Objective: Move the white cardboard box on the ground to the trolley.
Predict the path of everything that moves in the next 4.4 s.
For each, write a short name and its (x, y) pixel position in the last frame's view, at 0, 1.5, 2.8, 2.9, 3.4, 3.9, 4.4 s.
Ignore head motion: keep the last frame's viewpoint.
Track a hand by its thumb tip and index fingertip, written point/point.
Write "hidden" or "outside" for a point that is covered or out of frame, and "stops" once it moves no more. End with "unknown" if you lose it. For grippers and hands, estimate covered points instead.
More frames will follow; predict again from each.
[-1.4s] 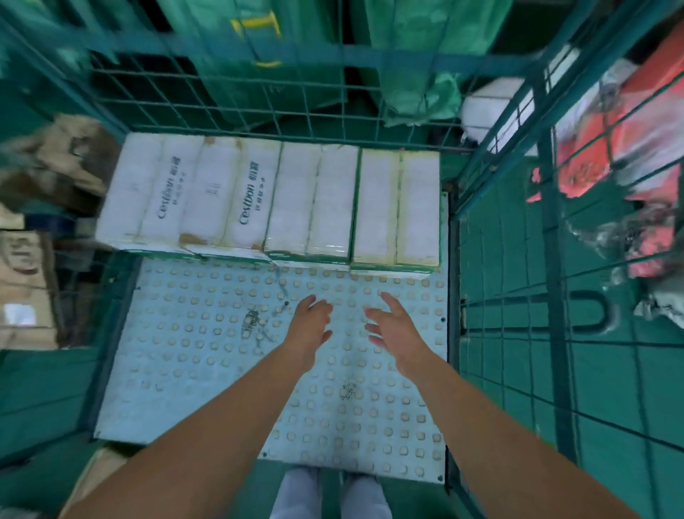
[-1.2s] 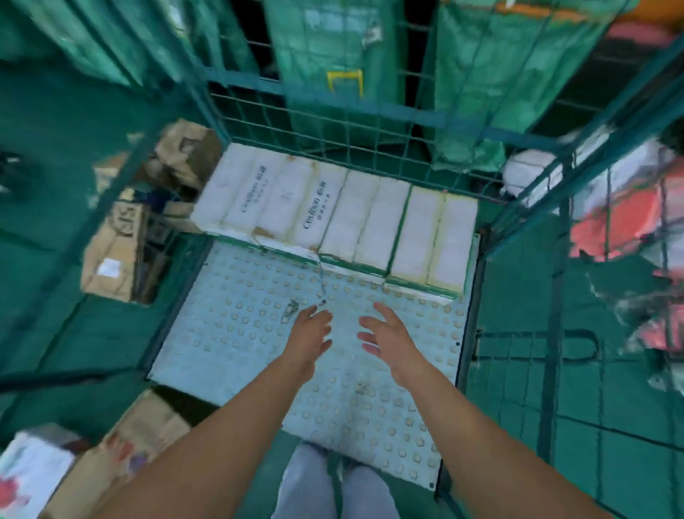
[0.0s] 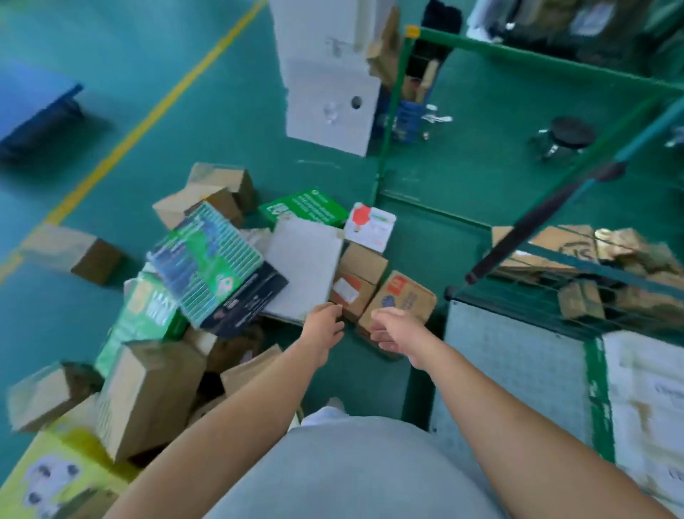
white and green cardboard box: hidden (228, 493) (210, 483) (222, 462) (364, 355) (521, 336) (575, 329)
left hand: (342, 317)/(342, 313) (287, 499)/(289, 500) (159, 513)/outside (162, 485)/(156, 514) (316, 306)/(283, 323) (517, 268)/(466, 274) (586, 271)/(545, 264)
right hand: (374, 314)/(370, 317) (284, 430)/(287, 432) (224, 422)/(237, 400) (239, 401)/(253, 383) (395, 308)/(402, 320) (571, 321)/(573, 334) (641, 352)/(623, 368)

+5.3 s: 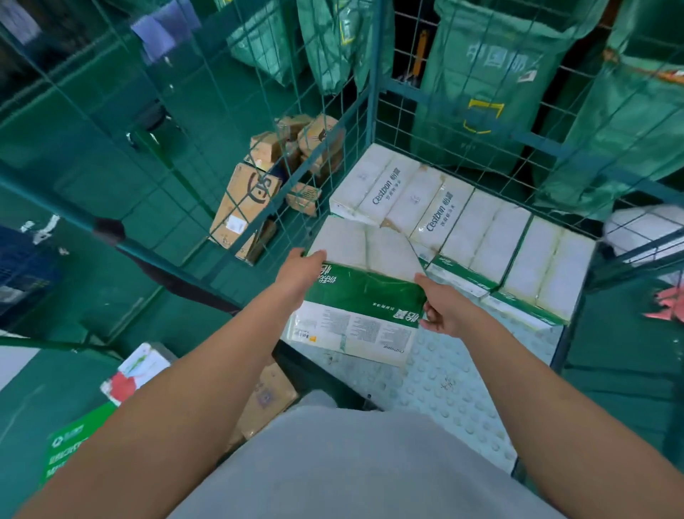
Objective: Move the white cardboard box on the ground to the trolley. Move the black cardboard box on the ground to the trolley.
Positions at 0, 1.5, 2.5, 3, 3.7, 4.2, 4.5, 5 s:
white and green cardboard box: (361, 289) (379, 200) (390, 180) (377, 176) stops
left hand: (322, 249)/(302, 247) (329, 184)/(327, 176) (344, 179)/(339, 167) (344, 199)/(339, 188) (316, 267)/(305, 257) (222, 384)/(218, 372) (169, 482)/(167, 465) outside
right hand: (416, 277)/(416, 297) (382, 213)/(392, 207) (370, 190)/(396, 194) (364, 217)/(385, 208) (351, 267)/(354, 250) (259, 364)/(254, 356) (193, 443)/(185, 441) outside

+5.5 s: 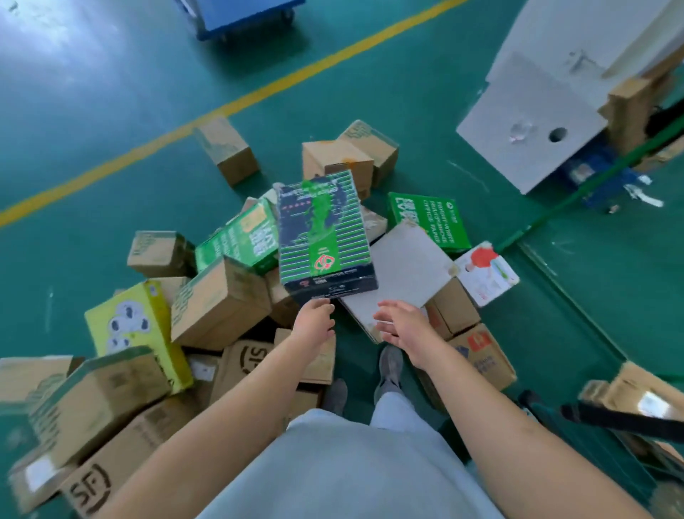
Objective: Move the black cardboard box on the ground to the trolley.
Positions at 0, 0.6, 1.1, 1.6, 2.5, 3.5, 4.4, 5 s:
black and green office paper box: (324, 235) (324, 235) (323, 229) (327, 239) (362, 225) (564, 461) outside outside
left hand: (328, 310)/(331, 303) (326, 282)/(322, 282) (305, 283)/(291, 283) (296, 271)/(289, 277) (307, 213)/(289, 223) (597, 406)/(539, 373) outside outside
right hand: (382, 311)/(377, 307) (391, 268)/(383, 270) (370, 262)/(371, 260) (360, 258)/(367, 259) (422, 211)/(421, 220) outside outside outside

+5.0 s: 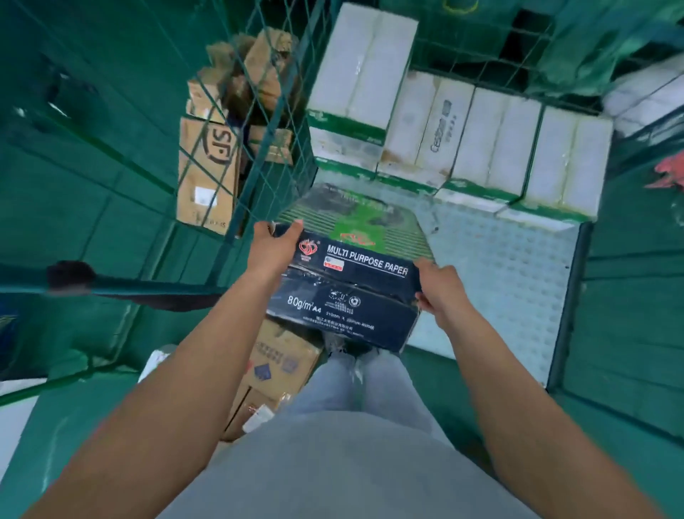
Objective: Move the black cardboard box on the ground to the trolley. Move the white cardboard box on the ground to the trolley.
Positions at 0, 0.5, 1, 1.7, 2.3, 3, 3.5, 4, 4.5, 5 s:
black and green office paper box: (347, 265) (343, 248) (334, 247) (342, 216) (341, 212) (325, 202) stops
left hand: (299, 217)/(270, 220) (289, 249)/(279, 243) (270, 271)/(262, 266) (285, 250)/(279, 247) (296, 263)/(288, 258) (284, 264)/(289, 255) (291, 366)/(289, 359) outside/(266, 518) outside outside
right hand: (419, 262)/(426, 272) (376, 283)/(373, 291) (355, 293)/(352, 295) (346, 264)/(352, 265) (343, 263)/(357, 259) (329, 242)/(327, 239) (317, 314)/(314, 317) (254, 457)/(256, 456) outside outside

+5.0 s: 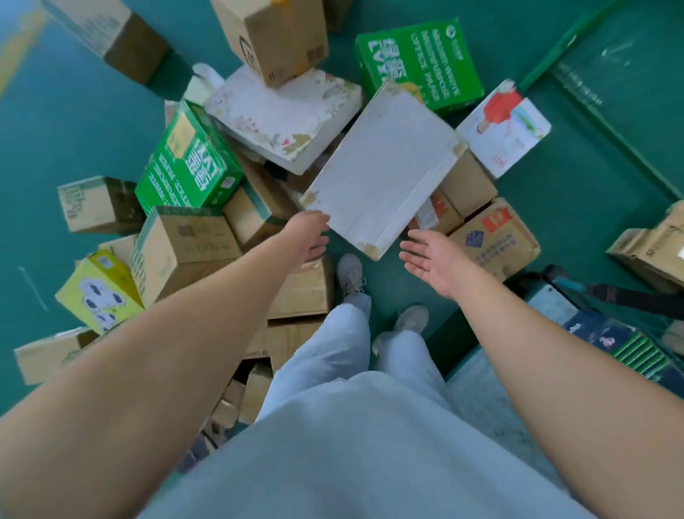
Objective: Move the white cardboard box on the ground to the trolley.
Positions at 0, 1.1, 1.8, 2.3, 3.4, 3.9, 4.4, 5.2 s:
flat plain white cardboard box: (383, 168) (394, 182) (403, 162) (427, 259) outside outside outside (581, 516)
left hand: (322, 218)/(326, 221) (320, 204)/(303, 191) (373, 119)/(353, 120) (455, 165)/(399, 152) outside outside outside (638, 502)/(641, 496)
right hand: (411, 233)/(406, 236) (374, 252)/(381, 251) (449, 190)/(466, 209) (566, 268)/(568, 290) outside outside outside outside

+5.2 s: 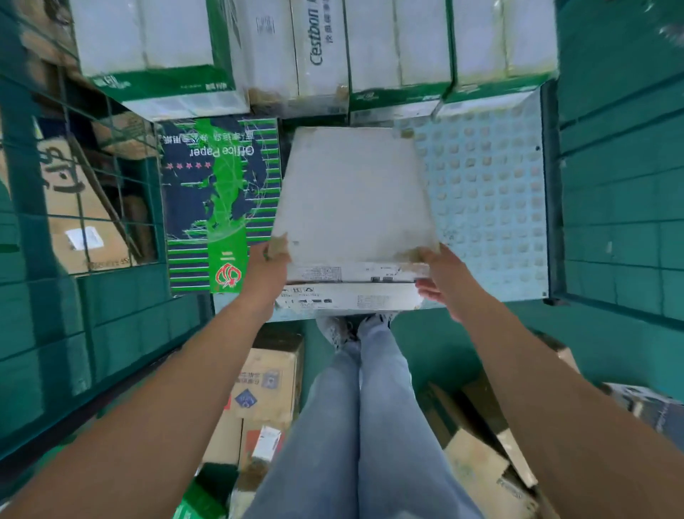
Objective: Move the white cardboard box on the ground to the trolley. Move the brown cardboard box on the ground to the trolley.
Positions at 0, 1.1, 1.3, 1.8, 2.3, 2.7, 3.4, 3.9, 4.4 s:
flat plain white cardboard box: (355, 217) (345, 203) (347, 203) (345, 209) (336, 206) stops
left hand: (284, 258)/(277, 247) (293, 266)/(283, 249) (297, 283)/(289, 287) (300, 284)/(296, 278) (265, 266)/(262, 257) (169, 297)/(165, 279) outside/(95, 516) outside outside
right hand: (422, 259)/(420, 255) (383, 265)/(409, 245) (385, 263)/(407, 248) (384, 266)/(401, 247) (334, 256)/(345, 231) (236, 282)/(250, 241) outside/(143, 438) outside outside

